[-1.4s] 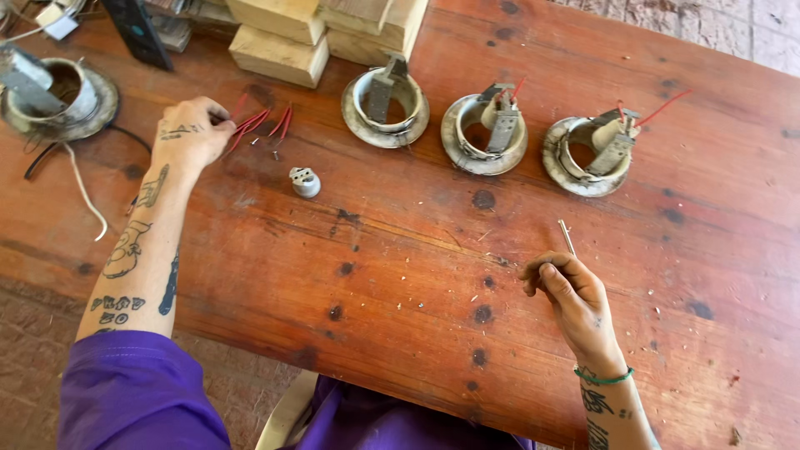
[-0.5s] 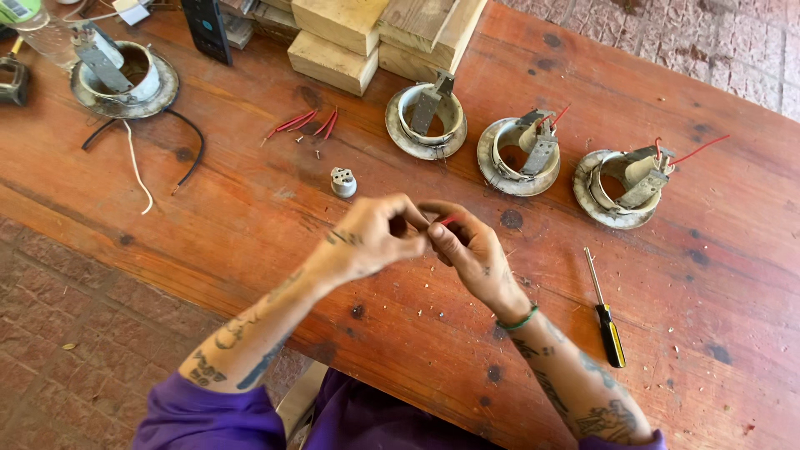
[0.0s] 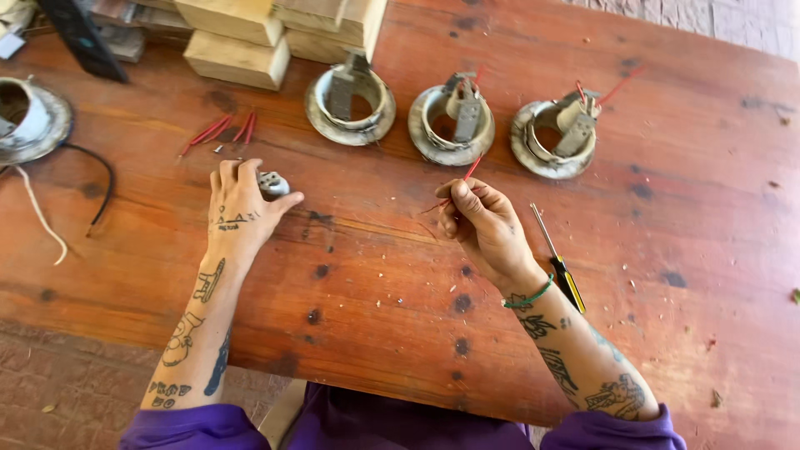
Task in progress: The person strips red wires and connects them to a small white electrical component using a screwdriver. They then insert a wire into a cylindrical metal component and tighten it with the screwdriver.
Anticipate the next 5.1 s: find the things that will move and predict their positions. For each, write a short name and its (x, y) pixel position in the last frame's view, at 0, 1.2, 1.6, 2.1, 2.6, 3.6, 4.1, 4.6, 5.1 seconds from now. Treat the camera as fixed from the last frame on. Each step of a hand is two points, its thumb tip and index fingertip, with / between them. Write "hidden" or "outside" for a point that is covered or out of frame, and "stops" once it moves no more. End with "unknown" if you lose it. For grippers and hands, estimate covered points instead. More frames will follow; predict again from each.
white ceramic lamp socket: (272, 185) (397, 238) stops
short red wire: (469, 174) (530, 248) (504, 238) (503, 258) (524, 268) (537, 273) (531, 273) (544, 265) (542, 273)
left hand: (301, 200)/(255, 165) (495, 258)/(494, 248) (479, 242)/(481, 243) (489, 255)/(483, 265) (500, 270)/(496, 279) (505, 269)/(496, 280) (500, 267)/(495, 273) (500, 265)/(494, 269) (507, 270)/(499, 276)
right hand: (460, 188)/(449, 197) (517, 255)/(505, 257) (504, 278)/(522, 282) (515, 257)/(505, 266) (525, 269)/(525, 263) (557, 268)/(545, 284) (539, 274)/(542, 278) (541, 274)/(537, 257) (564, 263)/(552, 305)

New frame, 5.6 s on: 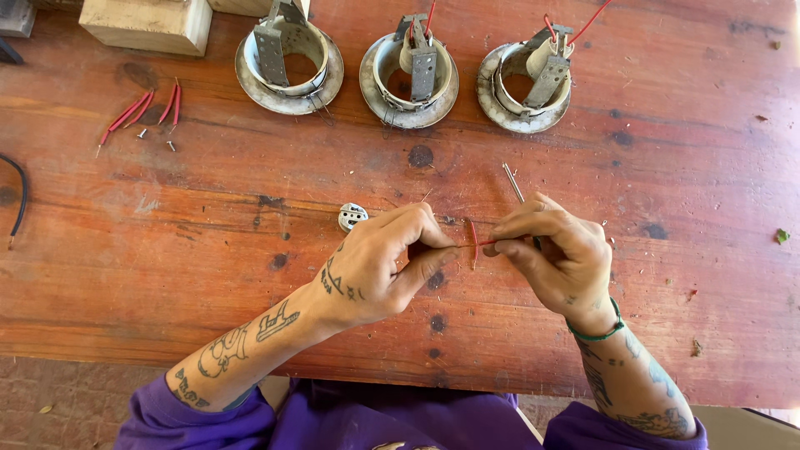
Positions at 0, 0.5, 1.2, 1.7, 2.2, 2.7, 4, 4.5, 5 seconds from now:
short red wire: (488, 244) (487, 242) (504, 252) (507, 241) (511, 240) (521, 238) (519, 242) (510, 238) (506, 232)
left hand: (451, 249)/(446, 254) (469, 244)/(469, 247) (477, 257)/(471, 263) (467, 255)/(460, 262) (461, 255)/(454, 265) (464, 254)/(479, 245) (472, 261)/(465, 274) (463, 262)/(457, 274) (460, 256)/(454, 268)
right hand: (498, 244)/(494, 233) (492, 242)/(489, 232) (528, 227)/(517, 266) (502, 241)/(490, 238) (496, 247)/(492, 241) (512, 241)/(513, 236) (508, 253)/(505, 247) (521, 253)/(494, 234) (508, 235)/(494, 233)

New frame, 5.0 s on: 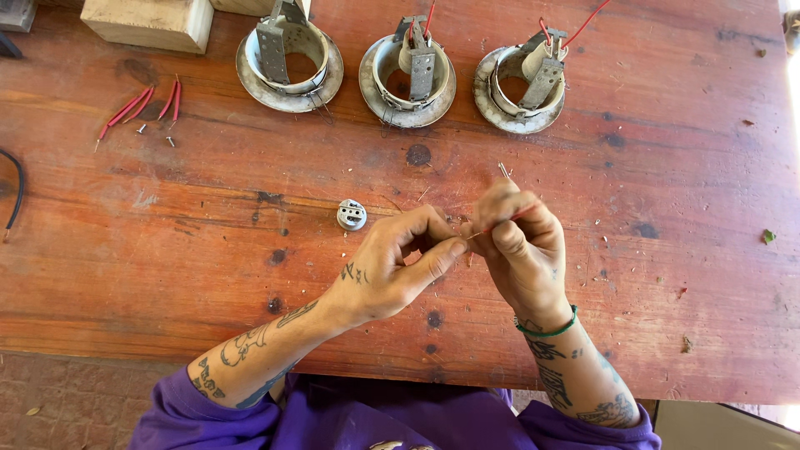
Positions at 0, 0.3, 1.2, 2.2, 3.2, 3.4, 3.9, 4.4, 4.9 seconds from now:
white ceramic lamp socket: (351, 214) (351, 214) (364, 212) (419, 233) (415, 224) (403, 226) (382, 213) stops
short red wire: (504, 224) (511, 224) (497, 209) (481, 256) (466, 241) (508, 230) (481, 244) (472, 250) (457, 243)
left hand: (459, 247)/(453, 259) (461, 247)/(456, 259) (382, 230)/(367, 198) (428, 248)/(435, 212) (430, 240)/(429, 199) (412, 246)/(412, 212) (423, 241)/(433, 239) (422, 264)/(415, 269) (424, 267)/(407, 274)
right hand: (506, 226)/(492, 225) (503, 227)/(498, 226) (494, 211)/(477, 201) (462, 256)/(449, 244) (462, 245)/(452, 236) (501, 231)/(480, 223) (477, 245)/(465, 243) (457, 254)/(447, 257) (454, 232)/(465, 252)

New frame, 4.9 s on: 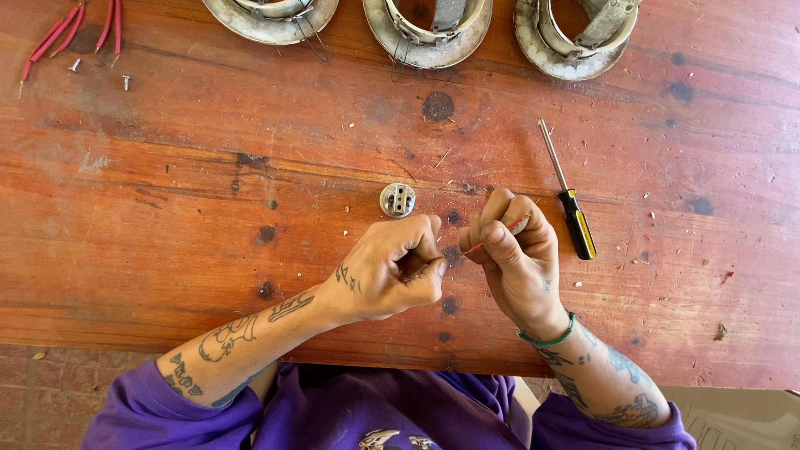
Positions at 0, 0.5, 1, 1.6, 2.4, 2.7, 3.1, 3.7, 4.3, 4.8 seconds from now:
white ceramic lamp socket: (398, 200) (398, 200) (398, 200) (398, 200) (432, 217) (433, 218) (435, 220) (438, 226) (442, 237) (425, 217)
short red wire: (492, 238) (519, 231) (499, 239) (546, 212) (501, 254) (504, 257) (499, 252) (483, 230) (487, 228) (425, 198)
left hand: (447, 261)/(426, 270) (453, 263)/(457, 254) (441, 263)/(435, 267) (447, 266)/(425, 179) (431, 231)/(450, 190) (432, 232)/(450, 193) (437, 229)/(452, 194) (457, 247)/(457, 204) (463, 261)/(464, 214) (450, 239)/(441, 205)
right hand: (491, 224)/(502, 247) (519, 231)/(513, 234) (475, 249)/(469, 244) (520, 226)/(516, 214) (473, 243)/(460, 229) (475, 244)/(461, 232) (470, 239)/(457, 227) (472, 226)/(467, 212) (465, 230)/(469, 220) (557, 221)/(585, 189)

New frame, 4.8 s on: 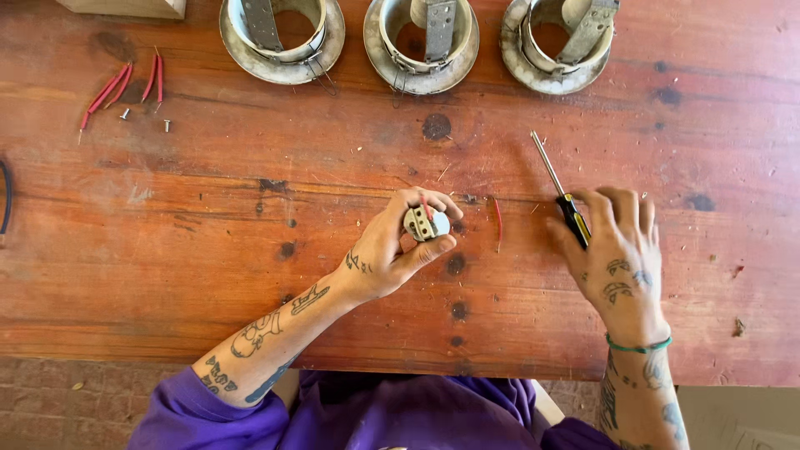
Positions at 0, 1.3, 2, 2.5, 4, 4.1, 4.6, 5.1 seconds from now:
white ceramic lamp socket: (425, 222) (420, 237) (423, 249) (415, 237) (415, 238) (416, 237) (409, 237) (407, 243)
black and yellow screwdriver: (564, 199) (506, 287) (509, 304) (496, 283) (489, 274) (490, 273) (481, 274) (498, 313)
short red wire: (425, 206) (423, 230) (429, 249) (416, 230) (416, 229) (417, 228) (411, 234) (407, 243)
left hand: (450, 241)/(440, 212) (449, 248)/(446, 229) (448, 258)/(448, 245) (442, 250)/(442, 230) (448, 253)/(441, 233) (449, 254)/(442, 234) (432, 239)/(434, 232) (439, 252)/(433, 240)
right hand: (553, 222)/(576, 192) (521, 303)/(516, 288) (529, 299)/(491, 304) (520, 306)/(508, 282) (511, 297)/(502, 274) (518, 294)/(501, 276) (507, 299)/(492, 273) (518, 306)/(501, 319)

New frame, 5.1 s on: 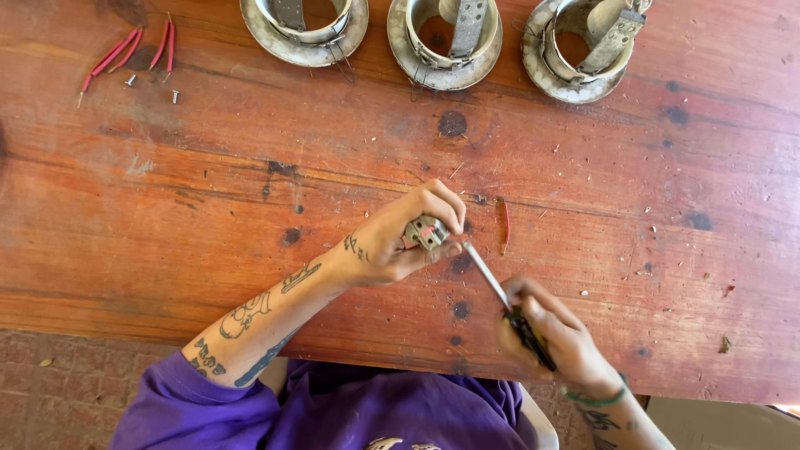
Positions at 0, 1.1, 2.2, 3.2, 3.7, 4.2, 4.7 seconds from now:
white ceramic lamp socket: (425, 233) (426, 223) (423, 213) (427, 218) (428, 226) (423, 235) (420, 221)
black and yellow screwdriver: (510, 310) (507, 270) (501, 264) (506, 261) (511, 271) (493, 304) (495, 270)
short red wire: (426, 233) (432, 216) (428, 203) (431, 216) (433, 222) (431, 244) (423, 218)
left hand: (457, 244)/(454, 231) (453, 235)/(453, 221) (454, 228)/(450, 213) (451, 225)/(450, 214) (451, 240)/(454, 228) (443, 233)/(452, 236) (450, 231)/(446, 219)
right hand: (528, 304)/(507, 317) (529, 283)/(512, 274) (524, 287)/(508, 266) (545, 276)/(506, 260) (560, 290)/(517, 272) (512, 312)/(478, 285) (505, 297)/(502, 266)

